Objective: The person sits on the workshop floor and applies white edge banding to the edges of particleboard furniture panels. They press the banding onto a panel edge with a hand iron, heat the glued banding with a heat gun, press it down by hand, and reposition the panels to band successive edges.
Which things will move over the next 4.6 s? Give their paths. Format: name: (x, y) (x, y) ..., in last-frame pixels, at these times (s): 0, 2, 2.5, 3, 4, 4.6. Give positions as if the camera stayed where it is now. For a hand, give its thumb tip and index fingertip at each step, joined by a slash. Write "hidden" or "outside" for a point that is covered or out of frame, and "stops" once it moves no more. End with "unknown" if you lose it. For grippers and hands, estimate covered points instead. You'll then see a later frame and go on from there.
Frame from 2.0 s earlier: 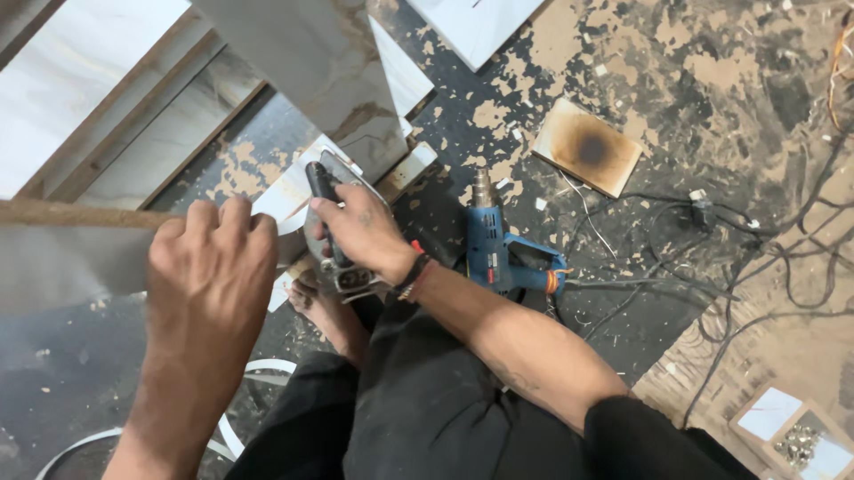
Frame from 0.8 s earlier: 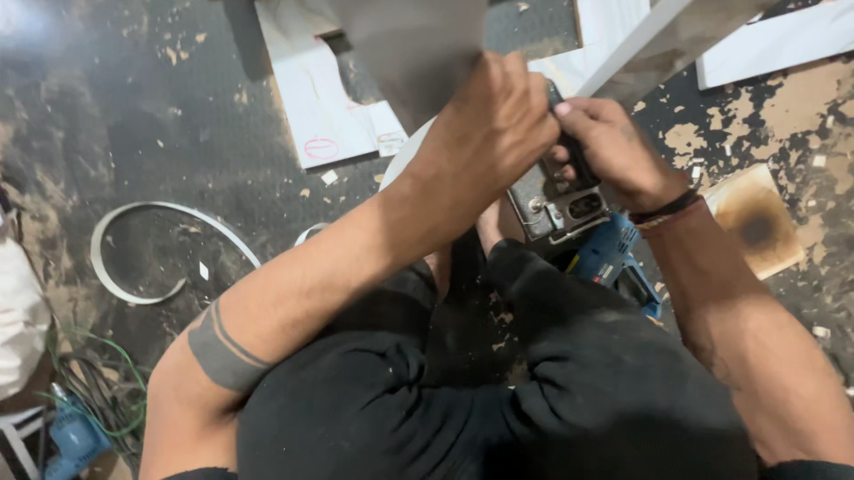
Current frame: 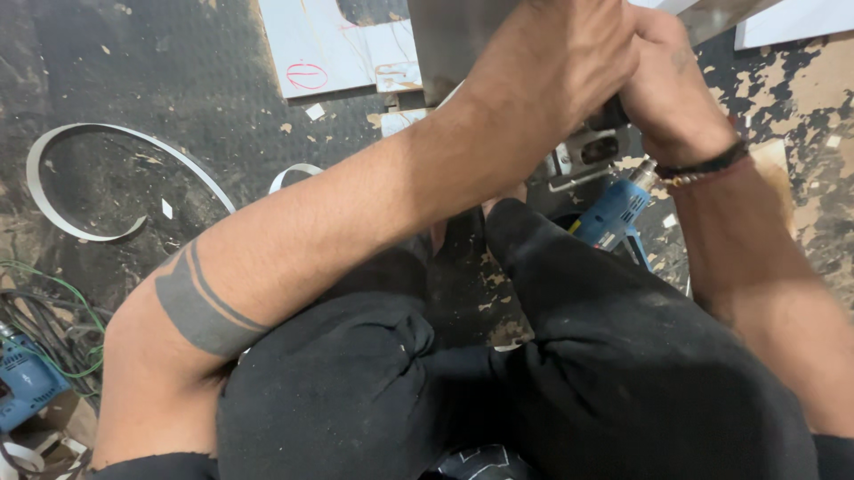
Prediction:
metal clothes iron with black handle: (587, 149) (579, 146) (581, 153) (598, 144) (582, 131) (582, 122)
large marble-patterned particleboard panel with cutout: (451, 40) (425, 81) (425, 57) (425, 33) outside outside
long white edge banding strip: (447, 99) (269, 171) (358, 116) (448, 60) (439, 38) (439, 36)
left hand: (542, 98)/(578, 43) (555, 94)/(578, 81) unknown
right hand: (601, 23)/(582, 50) (565, 70)/(580, 98) (588, 62)/(597, 90) (553, 58)/(561, 85) (539, 50)/(546, 49) outside/(554, 67)

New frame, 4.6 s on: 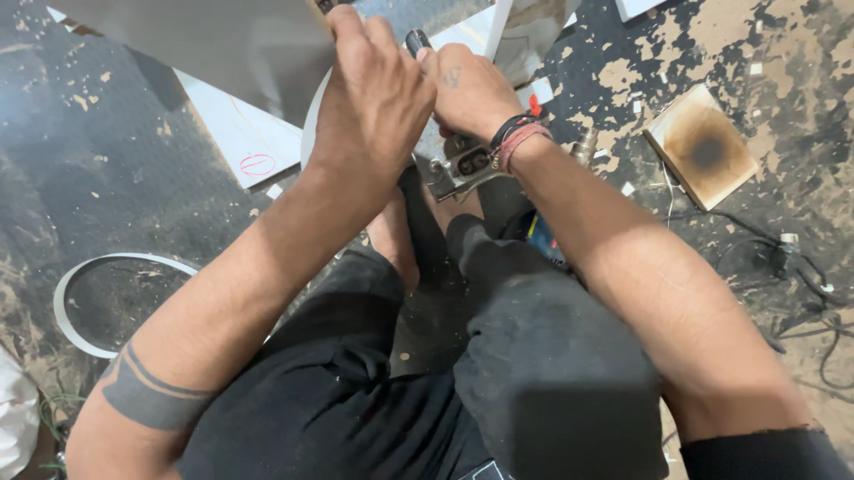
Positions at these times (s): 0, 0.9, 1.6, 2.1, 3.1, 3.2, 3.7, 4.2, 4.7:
metal clothes iron with black handle: (451, 149) (530, 174) (693, 139) (722, 125) stops
large marble-patterned particleboard panel with cutout: (254, 47) outside (262, 35) (313, 66) (315, 69) (299, 58) (243, 16) outside outside
long white edge banding strip: (315, 117) (309, 112) (330, 131) (342, 133) (341, 130) (330, 128) (314, 131) (330, 117) (324, 99)
left hand: (398, 95)/(389, 68) (386, 108)/(371, 102) (390, 117)/(374, 86) (407, 89)/(395, 74) (405, 100)/(399, 60) (413, 108)/(416, 32) (396, 135)/(409, 41) (420, 102)/(433, 20) (392, 102)/(393, 30)
right hand: (424, 52)/(439, 104) (528, 116)/(533, 142) (659, 97)/(667, 72) (421, 108)/(427, 81) (419, 103)/(429, 79) (381, 86)/(385, 43) (381, 91)/(373, 35) (378, 76)/(374, 26) (391, 92)/(384, 44)

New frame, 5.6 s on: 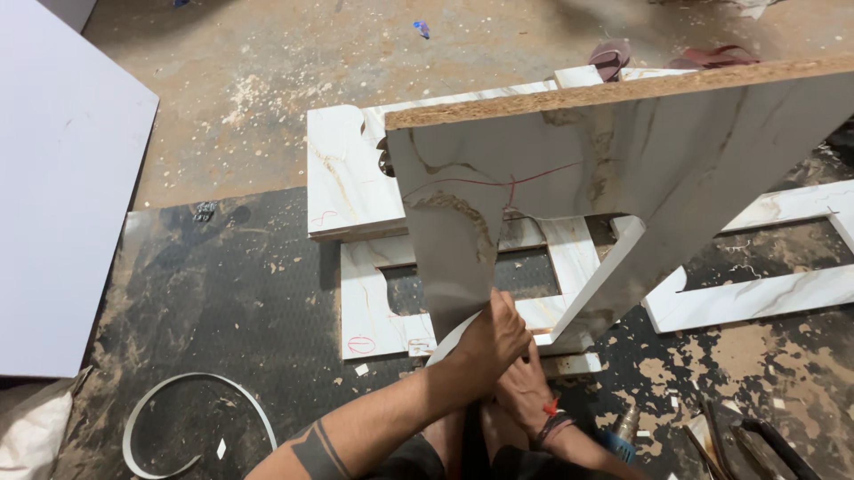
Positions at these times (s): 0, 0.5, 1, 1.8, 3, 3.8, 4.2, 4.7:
large marble-patterned particleboard panel with cutout: (560, 180) (553, 166) (437, 246) (394, 241) (540, 182) (537, 174) (517, 168) (434, 225)
long white edge banding strip: (451, 340) (451, 341) (442, 352) (434, 351) (446, 336) (443, 338) (447, 341) (443, 351)
left hand: (496, 356)/(496, 333) (497, 352)/(491, 335) (494, 347)/(486, 339) (492, 355)/(485, 339) (498, 349)/(487, 328) (482, 370)/(476, 338) (489, 348)/(482, 338) (489, 350)/(482, 339)
right hand: (489, 375)/(480, 343) (486, 388)/(478, 351) (489, 392)/(480, 360) (490, 388)/(492, 343) (516, 373)/(517, 332) (494, 386)/(486, 344) (485, 399)/(480, 358) (512, 396)/(524, 347)

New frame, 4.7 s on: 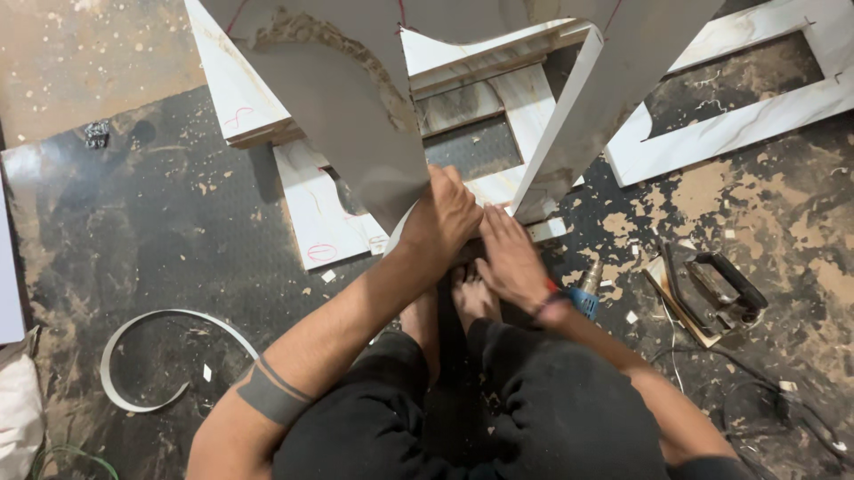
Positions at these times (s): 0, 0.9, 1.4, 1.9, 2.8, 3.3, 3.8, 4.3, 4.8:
metal clothes iron with black handle: (710, 291) (710, 291) (710, 291) (710, 291) (632, 295) (551, 275) (514, 262) (501, 245) (505, 240)
large marble-patterned particleboard panel with cutout: (360, 87) (400, 203) (433, 223) (447, 222) (445, 224) (440, 227) (434, 234) (425, 229) (420, 218)
long white edge banding strip: (399, 229) (418, 225) (372, 316) (424, 244) (366, 266) (369, 264) (363, 267) (459, 234) (458, 231)
left hand: (446, 220)/(438, 210) (389, 239)/(394, 223) (418, 244)/(410, 244) (408, 254)/(400, 238) (450, 243)/(435, 243) (450, 246)/(450, 237) (444, 249)/(446, 233) (441, 252)/(438, 237) (442, 246)/(440, 227)
right hand: (477, 261)/(484, 212) (517, 189)/(511, 167) (486, 207)/(482, 189) (698, 204)/(703, 192) (665, 284)/(655, 276) (561, 255)/(559, 257) (520, 222)/(515, 231) (518, 207)/(506, 214) (512, 210)/(505, 212)

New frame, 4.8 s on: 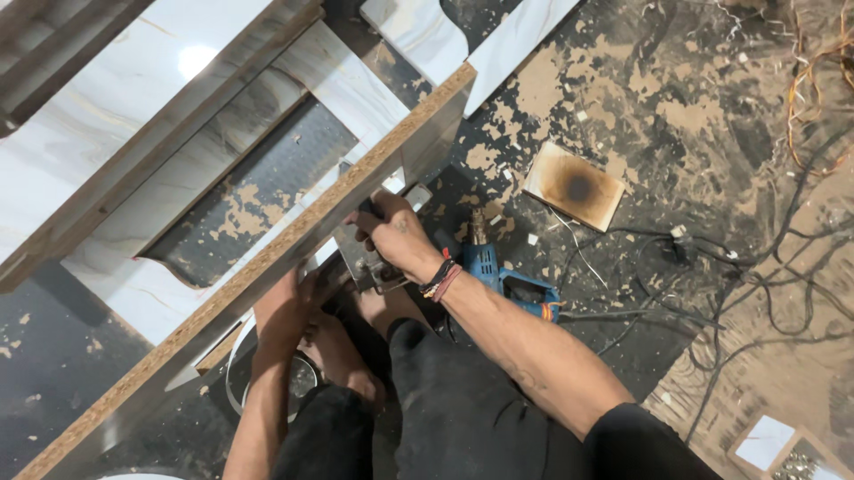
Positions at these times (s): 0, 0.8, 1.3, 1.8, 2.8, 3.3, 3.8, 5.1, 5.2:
metal clothes iron with black handle: (366, 247) (366, 238) (365, 240) (361, 228) (345, 231) (319, 278) (334, 254) (359, 221) (355, 222)
large marble-patterned particleboard panel with cutout: (274, 260) (276, 255) (275, 252) (295, 246) (313, 237) (313, 243) (308, 256) (274, 258) (269, 266)
long white edge banding strip: (324, 251) (323, 251) (322, 251) (329, 249) (250, 333) (242, 350) (313, 276) (313, 264) (313, 267)
left hand: (315, 276)/(303, 256) (311, 276)/(302, 257) (310, 276)/(302, 260) (316, 277)/(305, 254) (315, 275)/(304, 251) (318, 295)/(295, 268) (297, 301)/(284, 284) stops
right hand: (356, 214)/(351, 217) (359, 199)/(357, 195) (354, 198)/(354, 200) (364, 198)/(361, 200) (359, 193)/(359, 200) (325, 241)/(330, 228) (340, 224)/(355, 223) (356, 194)/(355, 188) (354, 191)/(354, 183)

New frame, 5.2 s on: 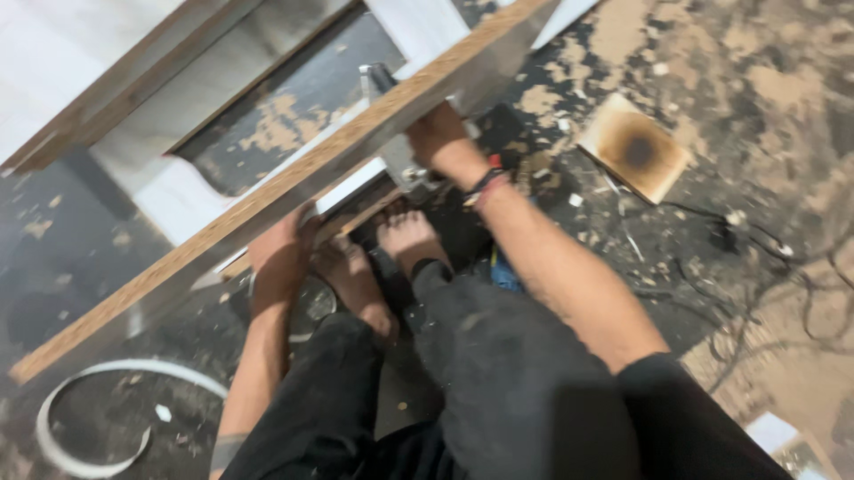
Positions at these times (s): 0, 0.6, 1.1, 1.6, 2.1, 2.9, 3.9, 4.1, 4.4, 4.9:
metal clothes iron with black handle: (398, 144) (366, 198) (448, 176) (627, 156) (655, 139) stops
large marble-patterned particleboard panel with cutout: (300, 180) (327, 169) (330, 171) (326, 173) (347, 163) (345, 174) (318, 184) (344, 174) (345, 177) (349, 208)
long white edge banding strip: (344, 189) (329, 200) (354, 184) (356, 182) (355, 183) (347, 190) (252, 275) (350, 189) (256, 277) (336, 195)
right hand: (398, 112)/(399, 103) (354, 172)/(368, 160) (447, 149)/(445, 144) (637, 147)/(639, 132) (426, 183)/(435, 168) (398, 171)/(417, 146) (326, 192)/(294, 162) (384, 150)/(355, 119) (314, 198)/(278, 175) (311, 141)/(318, 122)

